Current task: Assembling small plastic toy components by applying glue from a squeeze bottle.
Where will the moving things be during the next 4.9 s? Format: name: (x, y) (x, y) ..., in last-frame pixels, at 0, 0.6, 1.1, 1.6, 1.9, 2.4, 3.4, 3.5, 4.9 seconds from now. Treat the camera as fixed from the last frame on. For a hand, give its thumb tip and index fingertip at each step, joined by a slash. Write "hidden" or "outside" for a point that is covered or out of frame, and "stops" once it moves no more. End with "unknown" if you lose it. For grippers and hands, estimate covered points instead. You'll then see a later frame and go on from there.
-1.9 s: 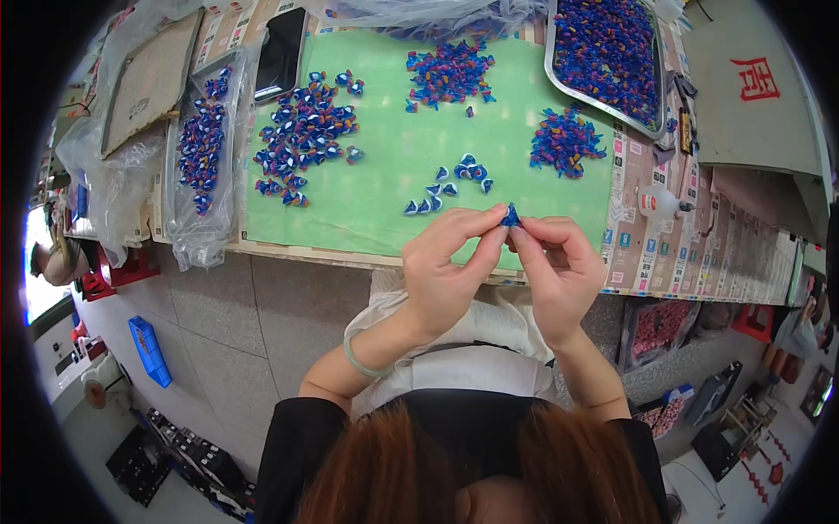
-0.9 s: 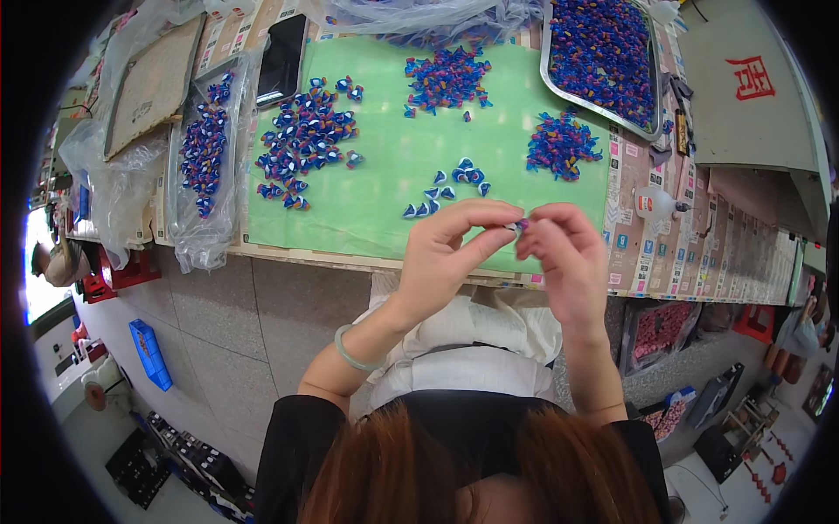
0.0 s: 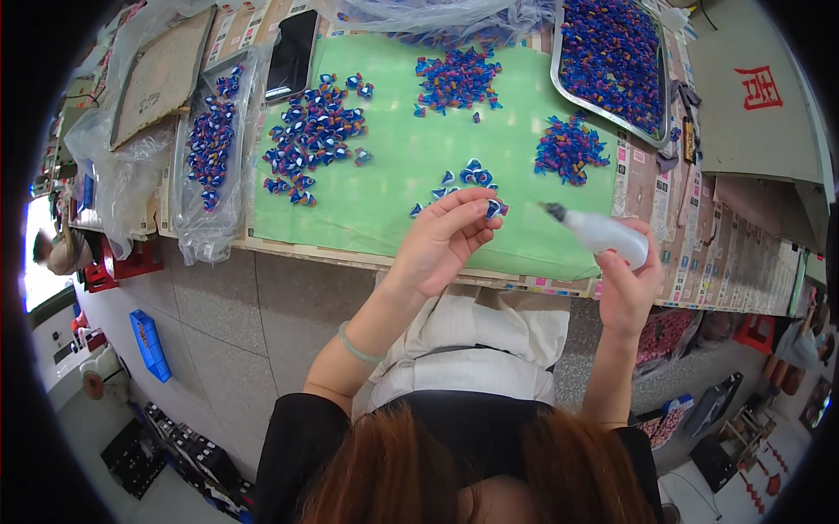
translucent glue squeeze bottle: (603, 236) (576, 241) (574, 239) (662, 203) stops
blue and white toy body: (494, 208) (491, 215) (492, 215) (447, 179) (430, 176) (448, 183) (489, 201) (488, 201) hidden
small blue and red plastic part: (477, 118) (477, 118) (477, 118) (477, 118) (477, 118) (494, 155) (491, 207) (491, 207) hidden
left hand: (477, 204)/(490, 193) (478, 207)/(488, 200) (479, 207)/(489, 200) (428, 181)/(439, 165) (408, 180)/(416, 165) (425, 185)/(434, 170) (476, 216)/(482, 197) (476, 217)/(481, 197) (378, 162)/(377, 152)
right hand: (602, 254)/(617, 223) (574, 251)/(597, 232) (571, 249)/(591, 230) (660, 205)/(679, 202) (570, 159)/(568, 145) (502, 158)/(494, 154) (500, 213)/(500, 209) (500, 212)/(500, 209) (632, 236)/(643, 227)

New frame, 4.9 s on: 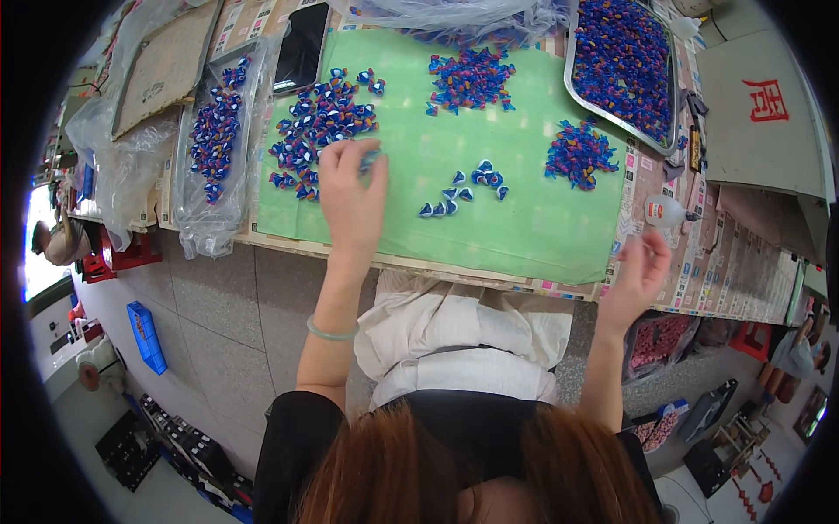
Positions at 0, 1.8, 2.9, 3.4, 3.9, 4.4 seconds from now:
translucent glue squeeze bottle: (666, 211) (587, 253) (668, 216) stops
blue and white toy body: (485, 166) (501, 211) (482, 203) (494, 209) (518, 217) (518, 215)
small blue and red plastic part: hidden hidden hidden (592, 190) (529, 223) (525, 218)
left hand: (385, 161)/(384, 151) (489, 209)/(502, 195) (470, 200)/(481, 187) (480, 206)/(491, 192) (504, 217)/(515, 202) (518, 226)/(520, 208)
right hand: (636, 242)/(647, 233) (573, 271)/(607, 247) (617, 209)/(620, 199) (603, 191)/(602, 182) (543, 228)/(537, 218) (538, 221)/(533, 218)

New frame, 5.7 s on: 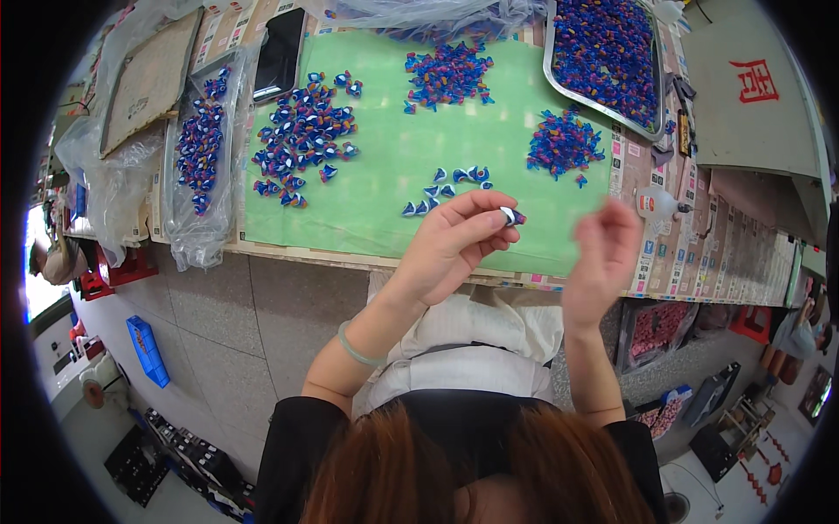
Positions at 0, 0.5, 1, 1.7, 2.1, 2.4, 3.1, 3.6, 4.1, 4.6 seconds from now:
translucent glue squeeze bottle: (658, 203) (659, 207) (588, 231) (575, 237) (651, 207) (654, 199) stops
blue and white toy body: (509, 216) (491, 201) (481, 201) (485, 206) (465, 194) (413, 180) (395, 185) (466, 193) (488, 203) (483, 206)
small blue and red plastic part: (520, 219) (503, 202) (492, 204) (496, 210) (477, 198) hidden hidden hidden hidden hidden
small blue and red plastic part: hidden hidden hidden hidden hidden hidden (422, 101) (489, 204) (493, 209) (489, 211)
left hand: (496, 218)/(508, 204) (475, 199)/(488, 187) (466, 198)/(481, 186) (473, 201)/(488, 191) (453, 191)/(466, 182) (397, 181)/(410, 168) (381, 186)/(394, 174) (457, 195)/(467, 180) (476, 210)/(482, 194) (477, 219)/(480, 198)
right hand: (593, 220)/(604, 200) (655, 202)/(667, 193) (580, 241)/(606, 216) (567, 244)/(592, 228) (652, 211)/(662, 201) (655, 205)/(677, 208) (430, 110)/(426, 99) (500, 202)/(492, 196) (503, 210)/(500, 205) (500, 214)/(497, 211)

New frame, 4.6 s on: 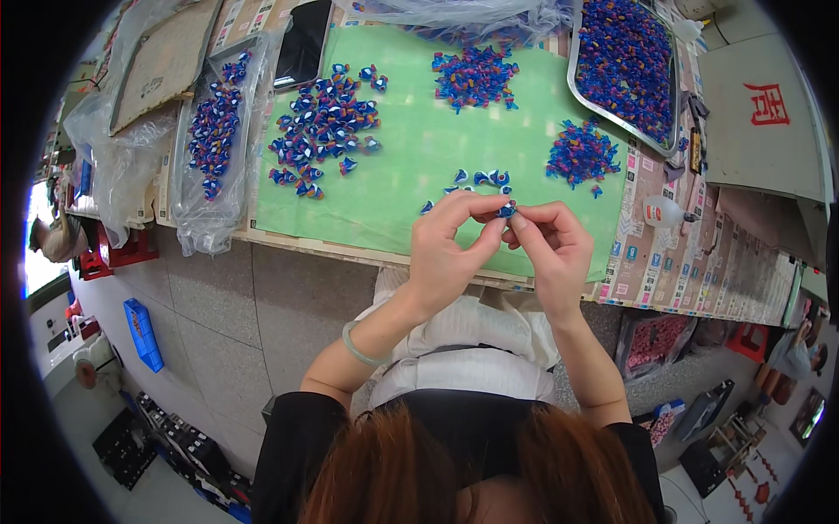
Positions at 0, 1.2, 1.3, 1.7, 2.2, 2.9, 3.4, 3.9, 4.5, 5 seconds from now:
translucent glue squeeze bottle: (665, 211) (665, 211) (665, 211) (665, 211) (665, 211) (651, 232) (609, 257) (606, 256) (673, 220) (670, 220)
blue and white toy body: (507, 210) (513, 224) (513, 226) (508, 232) (446, 201) (367, 166) stops
blue and white toy body: (460, 176) (460, 176) (460, 176) (460, 176) (460, 176) (479, 186) (503, 206) (506, 211) (500, 207) (499, 213)
left hand: (497, 222)/(502, 202) (497, 217)/(506, 206) (496, 218)/(506, 205) (494, 224)/(504, 216) (386, 159)/(382, 144) (472, 189)/(478, 172) (486, 201)/(506, 191) (490, 204)/(512, 195) (487, 203)/(502, 192) (485, 207)/(500, 198)
right hand: (520, 218)/(518, 215) (534, 224)/(525, 220) (534, 228)/(526, 219) (524, 237)/(518, 229) (644, 246)/(665, 236) (655, 241)/(657, 220) (593, 276)/(624, 248) (587, 272)/(620, 248) (667, 221)/(685, 218) (600, 193)/(602, 183)

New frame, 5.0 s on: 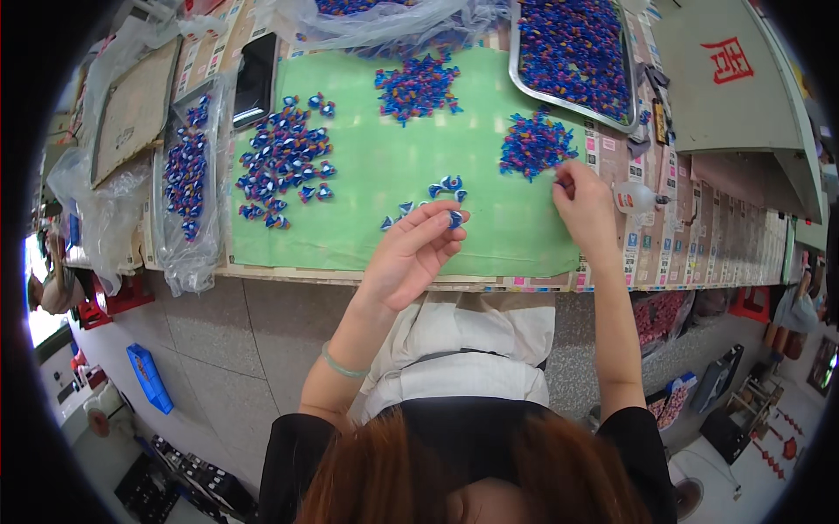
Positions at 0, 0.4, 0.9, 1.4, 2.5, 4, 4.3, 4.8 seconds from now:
translucent glue squeeze bottle: (636, 198) (636, 198) (636, 198) (636, 198) (636, 198) (636, 198) (637, 198) (565, 237)
small blue and red plastic part: (557, 179) (484, 222) (468, 222) (471, 221) hidden (465, 218) stops
left hand: (438, 215)/(453, 205) (448, 218)/(463, 203) (452, 222)/(462, 207) (467, 233)/(468, 201) (460, 235)/(467, 206) (443, 219)/(452, 209) (434, 213)/(446, 203) (440, 212)/(451, 203)
right hand: (562, 183)/(563, 172) (501, 224)/(495, 215) (480, 224)/(479, 219) (489, 217)/(483, 217) (482, 223)/(476, 222) (604, 221)/(632, 214) (630, 198)/(647, 192) (561, 253)/(581, 221)

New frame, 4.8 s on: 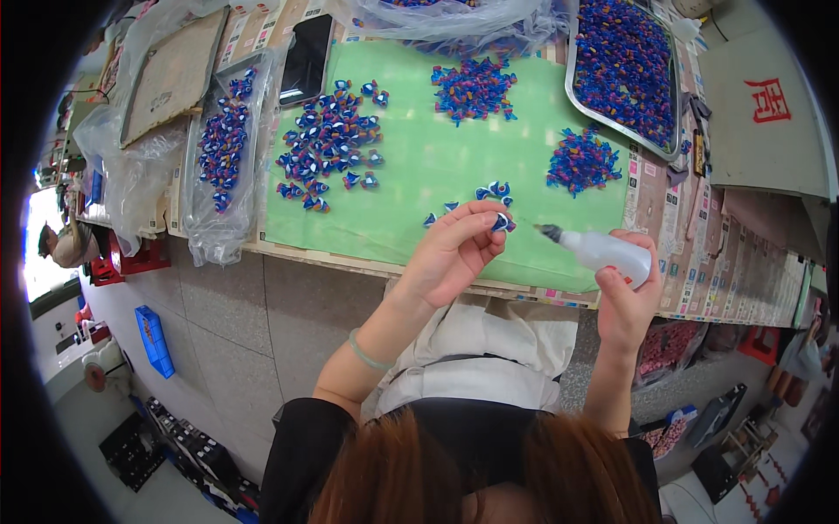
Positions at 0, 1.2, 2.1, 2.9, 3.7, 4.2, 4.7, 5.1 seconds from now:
translucent glue squeeze bottle: (606, 254) (662, 219) (667, 213) stops
blue and white toy body: (501, 221) (487, 213) (452, 201) (507, 217) (519, 226) (517, 234) (460, 193) (380, 166)
small blue and red plastic part: (510, 225) (497, 218) (464, 207) hidden hidden hidden hidden hidden
small blue and red plastic part: hidden hidden (520, 118) (511, 225) hidden hidden hidden hidden
left hand: (488, 214)/(499, 207) (472, 207)/(485, 201) (439, 202)/(449, 189) (493, 223)/(500, 206) (502, 241)/(513, 217) (499, 229)/(511, 217) (445, 195)/(450, 185) (488, 188)/(490, 171)
right hand: (600, 270)/(621, 241) (662, 229)/(673, 224) (522, 124)/(522, 111) (521, 226)/(522, 223) (525, 245)/(536, 234) (541, 230)/(535, 236) (578, 234)/(578, 223) (663, 219)/(688, 220)

